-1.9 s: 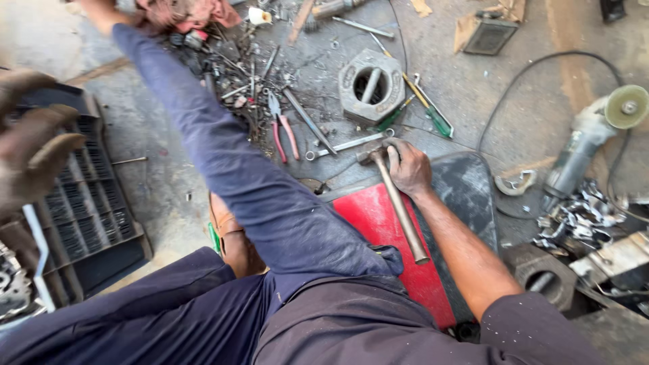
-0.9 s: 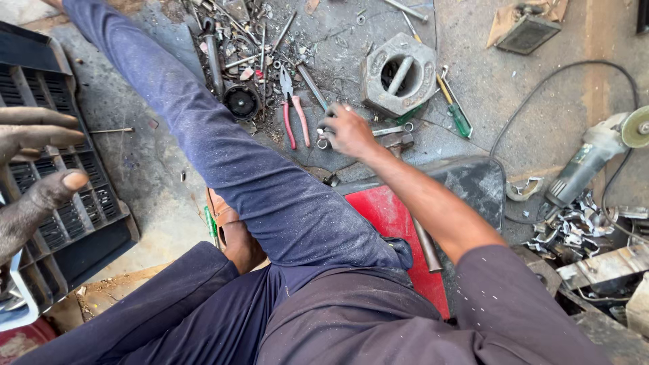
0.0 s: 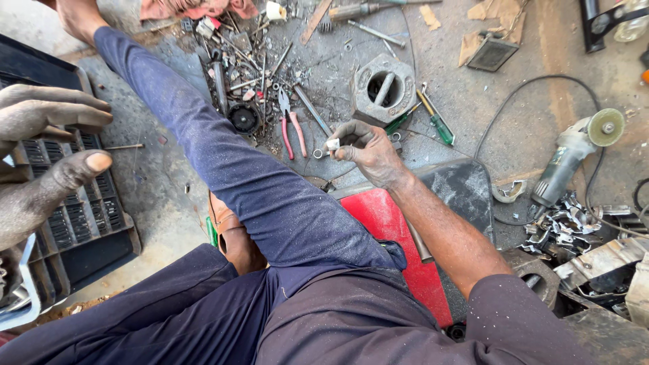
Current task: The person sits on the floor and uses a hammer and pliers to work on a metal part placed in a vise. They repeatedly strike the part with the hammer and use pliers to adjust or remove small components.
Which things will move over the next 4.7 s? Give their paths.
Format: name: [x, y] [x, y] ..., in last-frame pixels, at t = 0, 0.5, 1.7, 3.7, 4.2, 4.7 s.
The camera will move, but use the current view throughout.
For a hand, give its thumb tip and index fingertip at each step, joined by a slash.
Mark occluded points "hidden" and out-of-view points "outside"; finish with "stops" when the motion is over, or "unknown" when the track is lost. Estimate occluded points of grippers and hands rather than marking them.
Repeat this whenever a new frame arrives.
steel chisel: [313, 112] [313, 112] [313, 112] [313, 112] [318, 119] [327, 117]
small silver metal part: [333, 145] [349, 144] [383, 114] hidden hidden hidden
left hand: [117, 160]/[104, 117] [147, 172]/[138, 129] [157, 174]/[153, 138] [166, 50]/[154, 4] [153, 168]/[147, 129] [296, 124]/[266, 105]
right hand: [337, 154]/[335, 139] [354, 148]/[352, 140] [380, 119]/[388, 111] [395, 119]/[406, 113] [337, 151]/[346, 140] [335, 142]/[337, 151]

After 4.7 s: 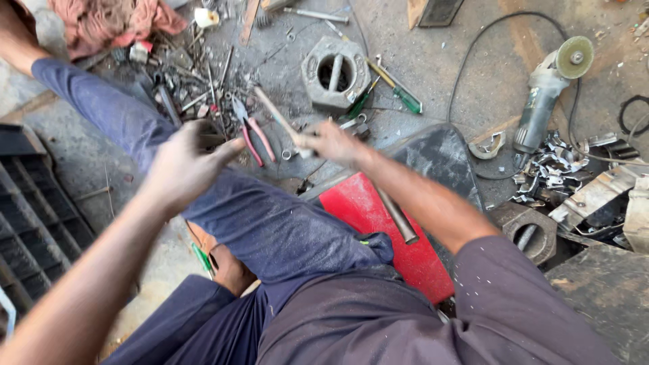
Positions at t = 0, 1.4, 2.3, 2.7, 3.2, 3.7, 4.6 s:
metal-handled hammer: [388, 203] [388, 203] [388, 203] [388, 203] [375, 170] [444, 114] outside
steel chisel: [281, 120] [330, 67] [354, 65] [350, 59] [354, 55] [360, 53] [368, 61]
left hand: [239, 143]/[207, 127] [343, 74]/[336, 63] [359, 79]/[361, 68] [358, 76]/[359, 68] [361, 68]/[356, 68] [361, 71]/[362, 62] [367, 70]/[366, 59]
right hand: [297, 143]/[302, 151] [350, 101]/[351, 88] [351, 102]/[354, 92] [352, 149]/[371, 137] [367, 171]/[371, 159] [422, 165]/[433, 124] [453, 84]/[461, 36]

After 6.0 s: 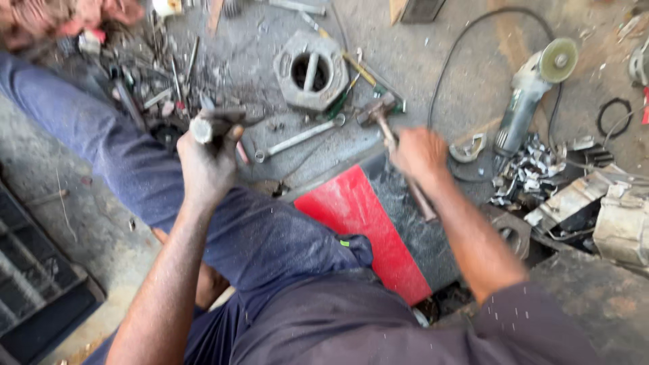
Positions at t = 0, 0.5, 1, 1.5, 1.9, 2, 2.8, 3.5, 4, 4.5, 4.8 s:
metal-handled hammer: [398, 150] [366, 188] stops
steel chisel: [221, 124] [229, 142] [242, 139] [279, 115] [298, 110] [299, 109] [307, 106] [270, 107] [284, 110] [287, 99] [285, 103]
small silver metal part: hidden hidden [324, 105] [323, 104] [323, 105] hidden hidden [315, 105] [310, 104] [314, 102] [316, 102]
left hand: [239, 125]/[236, 121] [243, 145]/[236, 136] [259, 139]/[253, 132] [294, 117]/[291, 112] [310, 111]/[306, 108] [312, 111]/[307, 108] [313, 115]/[313, 106] [285, 113]/[279, 108] [296, 111]/[292, 107] [291, 105]/[288, 93] [290, 110]/[281, 98]
right hand: [385, 148]/[388, 135] [353, 121]/[360, 111] [318, 119]/[322, 103] [322, 115]/[326, 101] [324, 112]/[325, 98] [324, 113]/[325, 98] [324, 110]/[327, 104] [313, 114]/[317, 100] [313, 115]/[315, 99] [312, 116]/[314, 99] [308, 114]/[320, 101]

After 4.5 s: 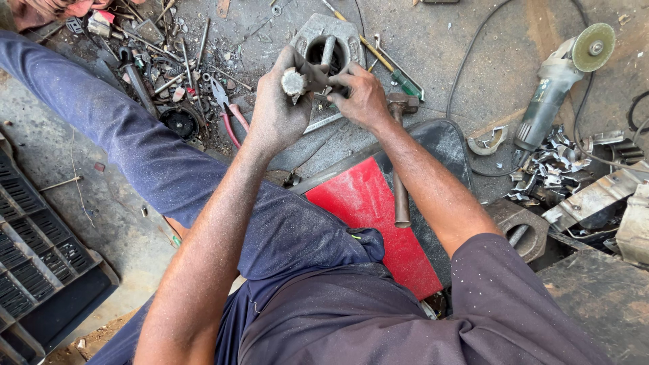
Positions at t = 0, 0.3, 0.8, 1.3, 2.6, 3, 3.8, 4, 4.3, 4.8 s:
metal-handled hammer: [400, 182] [400, 182] [400, 182] [400, 182] [355, 144] [346, 123] [376, 134] [392, 154] [409, 141] [395, 151]
steel chisel: [305, 83] [302, 87] [296, 85] [297, 87] [304, 86] [303, 95] [296, 89] [300, 92] [305, 99] [280, 89]
left hand: [309, 90]/[306, 77] [307, 95]/[298, 82] [306, 87]/[300, 78] [311, 93]/[300, 86] [312, 94]/[308, 82] [312, 103]/[309, 86] [305, 97]/[300, 85] [305, 99]/[305, 85] [307, 108]/[303, 97] [296, 97]/[290, 93]
right hand: [327, 100]/[330, 82] [323, 99]/[336, 85] [325, 101]/[332, 84] [326, 97]/[331, 81] [384, 153]/[403, 155] [345, 142]/[349, 131] [373, 116]/[372, 117] [385, 149]/[386, 145] [403, 179]/[408, 127] [389, 174]/[396, 132]

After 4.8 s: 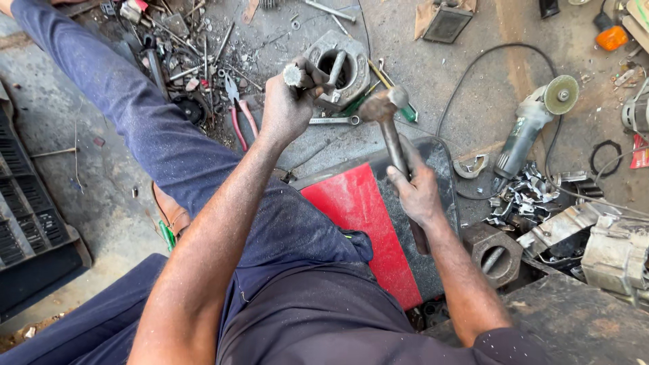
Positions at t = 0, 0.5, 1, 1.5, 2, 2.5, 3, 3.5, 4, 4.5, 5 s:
metal-handled hammer: [396, 152] [385, 156] [368, 151] [366, 150] [367, 153] [368, 162] [367, 162] [368, 162] [367, 161] [366, 159] [367, 165]
steel chisel: [306, 81] [311, 84] [311, 84] [314, 83] [319, 87] [301, 86] [306, 86] [303, 88] [310, 91] [326, 84] [250, 83]
left hand: [318, 91]/[315, 85] [320, 94]/[319, 84] [319, 94]/[319, 85] [323, 94]/[322, 84] [326, 95]/[329, 85] [310, 92]/[312, 83] [316, 94]/[314, 87] [319, 94]/[315, 86] [331, 95]/[317, 85] [347, 87]/[333, 78] [268, 79]/[254, 73]
right hand: [389, 171]/[399, 136] [378, 175]/[388, 143] [358, 159]/[369, 130] [357, 159]/[368, 129] [358, 160]/[367, 132] [361, 170]/[369, 144] [358, 170]/[368, 145] [359, 170]/[367, 143] [357, 170]/[364, 142] [358, 170]/[364, 142] [357, 164]/[366, 161]

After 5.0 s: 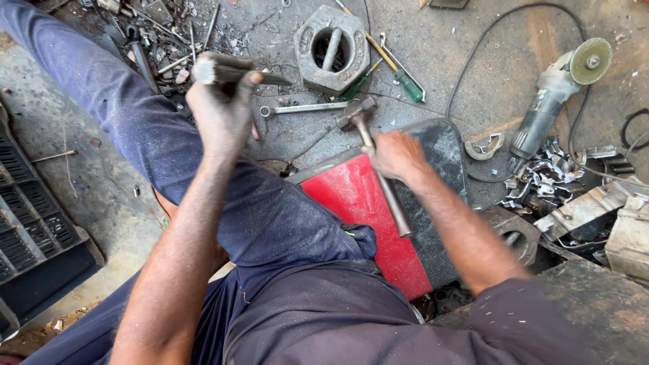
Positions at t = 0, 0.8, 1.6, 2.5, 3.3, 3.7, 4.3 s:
steel chisel: [241, 75] [184, 74] [299, 55] [316, 58] [314, 57] [311, 56] [318, 54]
left hand: [260, 70]/[244, 64] [191, 64]/[176, 67] [312, 57]/[302, 47] [326, 62]/[316, 53] [320, 63]/[310, 52] [317, 61]/[305, 49] [327, 60]/[320, 48]
right hand: [364, 151]/[374, 147] [276, 84]/[269, 80] [351, 80]/[352, 70] [344, 83]/[352, 74] stops

